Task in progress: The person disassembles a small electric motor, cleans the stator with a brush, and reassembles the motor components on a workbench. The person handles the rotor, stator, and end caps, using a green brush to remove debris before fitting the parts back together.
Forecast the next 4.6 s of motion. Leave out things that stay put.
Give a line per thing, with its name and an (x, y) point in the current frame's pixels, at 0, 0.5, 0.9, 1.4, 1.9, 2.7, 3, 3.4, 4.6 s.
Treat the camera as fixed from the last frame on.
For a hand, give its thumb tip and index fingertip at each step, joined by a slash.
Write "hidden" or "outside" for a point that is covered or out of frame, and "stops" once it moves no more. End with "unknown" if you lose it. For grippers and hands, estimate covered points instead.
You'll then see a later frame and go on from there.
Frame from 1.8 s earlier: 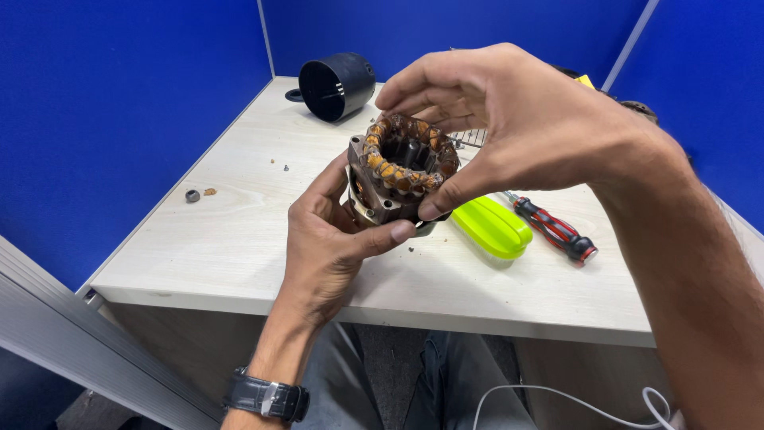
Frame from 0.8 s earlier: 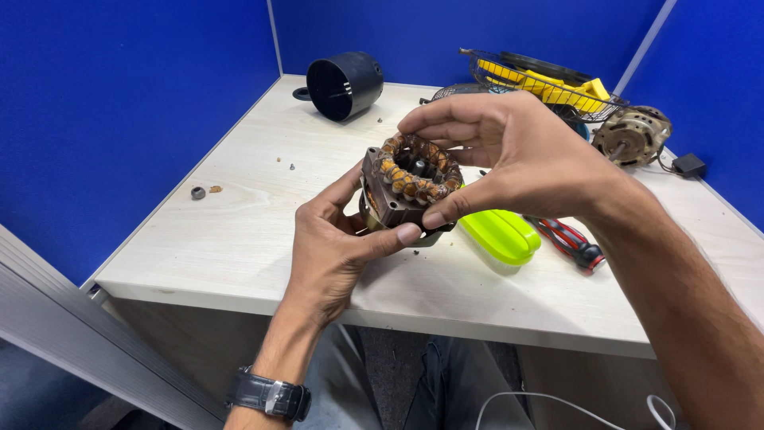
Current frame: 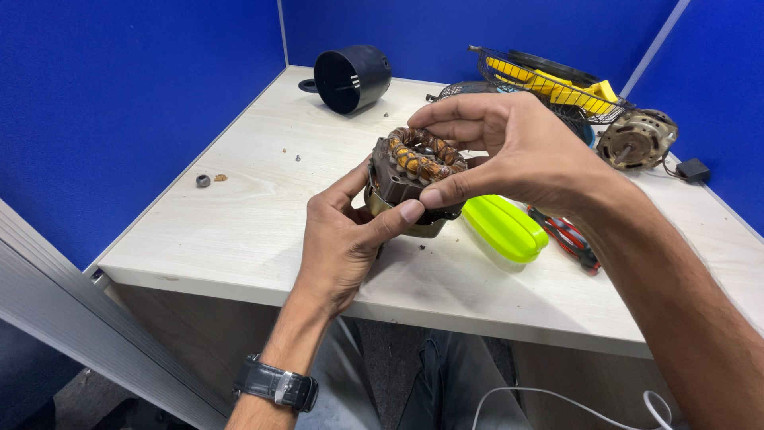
stator with copper windings: (418, 170) (413, 172) (394, 168) (371, 136) (376, 145) (338, 149) (326, 140) (338, 129) (387, 167)
rotor with steel shaft: (425, 158) (421, 155) (400, 247) (364, 211) (381, 137) (339, 151) (325, 142) (339, 127) hidden
brass-colored motor end cap: (408, 219) (408, 226) (396, 216) (373, 185) (380, 191) (341, 190) (330, 186) (347, 172) (386, 187)
silver motor end cap: hidden hidden hidden hidden hidden (387, 110) (387, 110) (405, 103) (393, 98)
left hand: (419, 213)/(403, 164) (410, 204)/(405, 160) (383, 189)/(395, 175) (377, 164)/(353, 120) (386, 190)/(349, 114) (315, 146)/(341, 173) (296, 137)/(314, 173) (316, 122)/(329, 158) (364, 138)/(386, 162)
right hand: (433, 202)/(412, 124) (425, 212)/(411, 132) (401, 203)/(390, 127) (427, 141)/(388, 128) (410, 125)/(387, 136) (373, 133)/(358, 146) (391, 139)/(389, 104) (403, 114)/(400, 97) (407, 152)/(371, 69)

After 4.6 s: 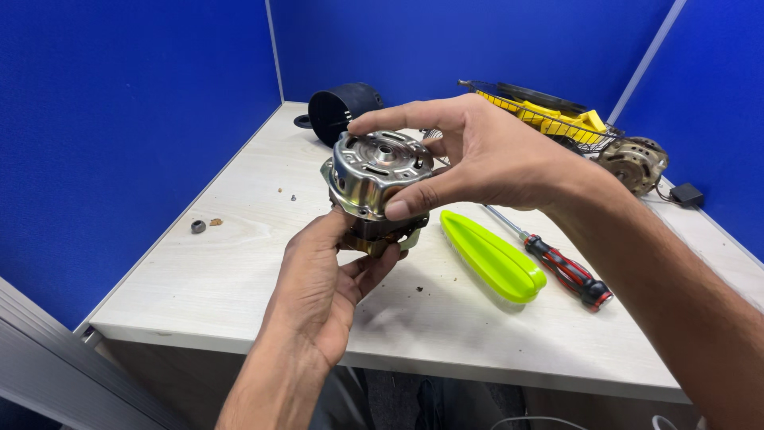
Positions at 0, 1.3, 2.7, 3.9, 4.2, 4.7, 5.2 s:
stator with copper windings: (380, 223) (281, 186) (388, 183) (362, 187) (348, 196) (359, 203) (380, 194)
rotor with steel shaft: hidden (335, 251) (386, 164) (391, 168) (463, 120) (420, 194) (471, 236)
brass-colored motor end cap: (380, 244) (311, 220) (388, 245) (324, 198) (307, 209) (329, 254) (336, 207)
silver motor end cap: (380, 173) (395, 249) stops
left hand: (356, 197)/(380, 216) (214, 169)/(293, 202) (340, 171)/(379, 198) (366, 183)/(361, 188) (348, 194)/(343, 199) (338, 200)/(351, 223) (353, 207)/(358, 215)
right hand: (398, 216)/(361, 131) (367, 231)/(372, 190) (394, 232)/(384, 185) (407, 146)/(405, 133) (511, 71)/(491, 80) (363, 248)/(383, 153) (385, 226)/(386, 164)

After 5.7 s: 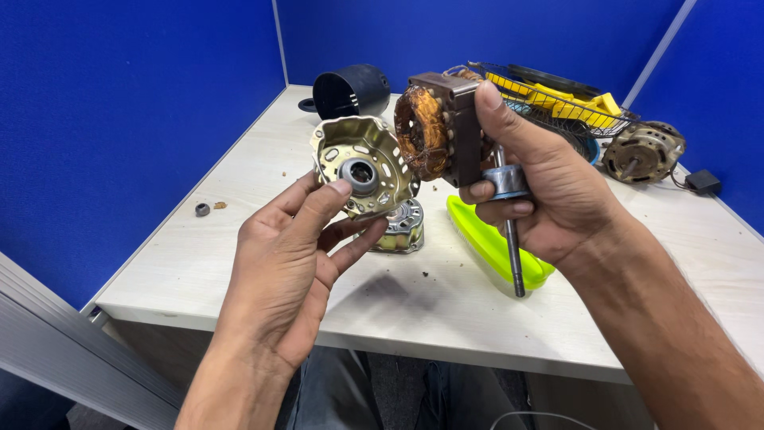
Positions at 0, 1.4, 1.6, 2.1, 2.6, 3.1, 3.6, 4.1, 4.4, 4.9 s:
stator with copper windings: (439, 129) (422, 163) (412, 190) (386, 259) (388, 247) (401, 249) stops
rotor with steel shaft: (506, 185) (491, 205) (483, 215) (421, 233) (420, 229) (489, 202) (478, 99) (445, 119) (421, 151) (418, 167)
brass-colored motor end cap: (361, 167) (319, 166) (300, 167) (277, 169) (288, 174) (284, 181) (345, 196) (376, 181) (384, 182) (388, 178)
left hand: (344, 186)/(359, 176) (284, 184)/(307, 187) (267, 184)/(288, 185) (243, 184)/(264, 183) (259, 190)/(277, 187) (242, 190)/(264, 191) (318, 204)/(340, 211) (355, 193)/(374, 189) (362, 197)/(380, 192) (368, 194)/(366, 171)
right hand: (492, 89)/(456, 123) (432, 144)/(426, 175) (408, 180)/(413, 180) (366, 275)/(381, 248) (370, 288)/(400, 211) (426, 159)/(447, 164) (490, 84)/(496, 59) (434, 135)/(460, 96) (405, 179)/(432, 137) (426, 164)/(421, 154)

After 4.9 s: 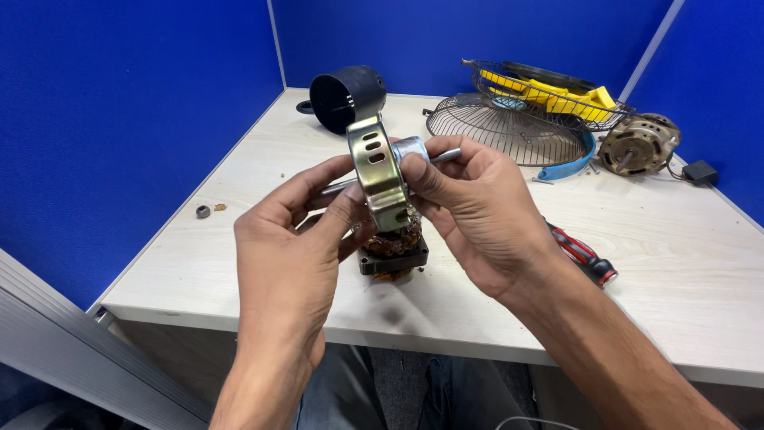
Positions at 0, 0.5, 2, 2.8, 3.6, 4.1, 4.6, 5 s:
stator with copper windings: (393, 251) (393, 251) (374, 175) (380, 176) (379, 168) (373, 168) (385, 183) (373, 189)
rotor with steel shaft: (407, 161) (324, 192) (255, 195) (242, 207) (264, 209) (275, 222) (274, 211) (273, 221)
brass-colored motor end cap: (377, 173) (352, 189) (315, 187) (323, 190) (319, 174) (319, 167) (345, 191) (342, 191)
left hand: (357, 190)/(355, 167) (296, 176)/(300, 185) (269, 175)/(273, 180) (273, 163)/(320, 168) (324, 172)/(333, 134) (307, 167)/(336, 137) (322, 165)/(348, 129) (318, 164)/(344, 136)
right hand: (413, 157)/(410, 148) (399, 180)/(382, 176) (336, 210)/(389, 144) (362, 217)/(392, 131) (359, 224)/(381, 126) (339, 202)/(373, 133) (375, 221)/(381, 151) (366, 215)/(382, 154)

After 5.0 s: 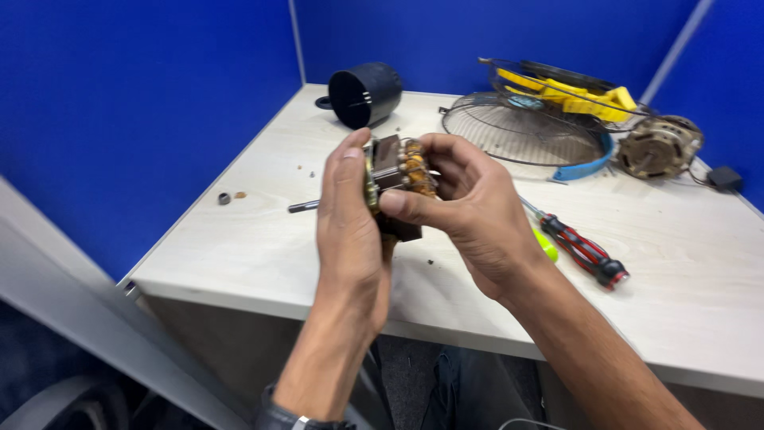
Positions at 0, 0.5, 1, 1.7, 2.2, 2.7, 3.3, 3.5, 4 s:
stator with copper windings: (402, 179) (386, 183) (397, 178) (413, 185) (419, 184) (409, 187) (385, 170) (382, 167) (375, 180)
rotor with steel shaft: (304, 207) (287, 209) (290, 205) (305, 218) (318, 213) (314, 216) hidden hidden hidden
brass-colored motor end cap: (370, 182) (358, 180) (362, 177) (381, 199) (396, 213) (388, 230) (385, 213) (386, 210) (381, 218)
left hand: (351, 154)/(375, 130) (329, 163)/(360, 145) (342, 158)/(367, 131) (359, 148)/(393, 147) (370, 154)/(391, 145) (363, 154)/(394, 164) (351, 131)/(417, 154) (341, 142)/(420, 156) (319, 148)/(402, 170)
right hand: (394, 204)/(409, 149) (368, 214)/(386, 155) (387, 219)/(404, 139) (417, 193)/(420, 155) (415, 197)/(418, 158) (395, 188)/(403, 163) (421, 195)/(406, 145) (408, 186)/(398, 125) (393, 210)/(387, 155)

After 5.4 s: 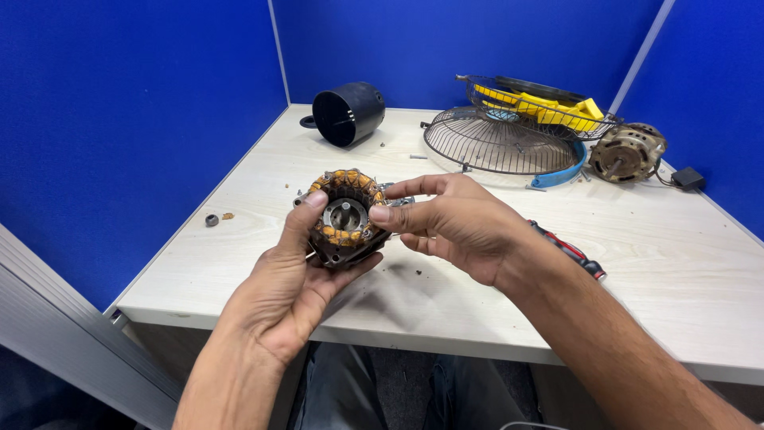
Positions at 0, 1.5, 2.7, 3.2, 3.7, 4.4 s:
stator with copper windings: (347, 215) (351, 226) (356, 233) (357, 235) (357, 236) (351, 237)
rotor with steel shaft: (346, 216) (343, 201) (352, 215) hidden hidden hidden
brass-colored motor end cap: (340, 259) (351, 262) stops
silver motor end cap: (398, 199) (392, 142) (346, 175) (347, 182) (347, 186) (343, 196)
left hand: (318, 196)/(344, 213) (316, 203)/(345, 229) (313, 207)/(350, 228) (314, 206)/(350, 228) (314, 210)/(348, 231) (303, 222)/(348, 234)
right hand: (379, 214)/(386, 199) (382, 137)/(375, 121) (366, 202)/(328, 139) (370, 212)/(328, 145) (375, 220)/(328, 158) (365, 225)/(325, 167)

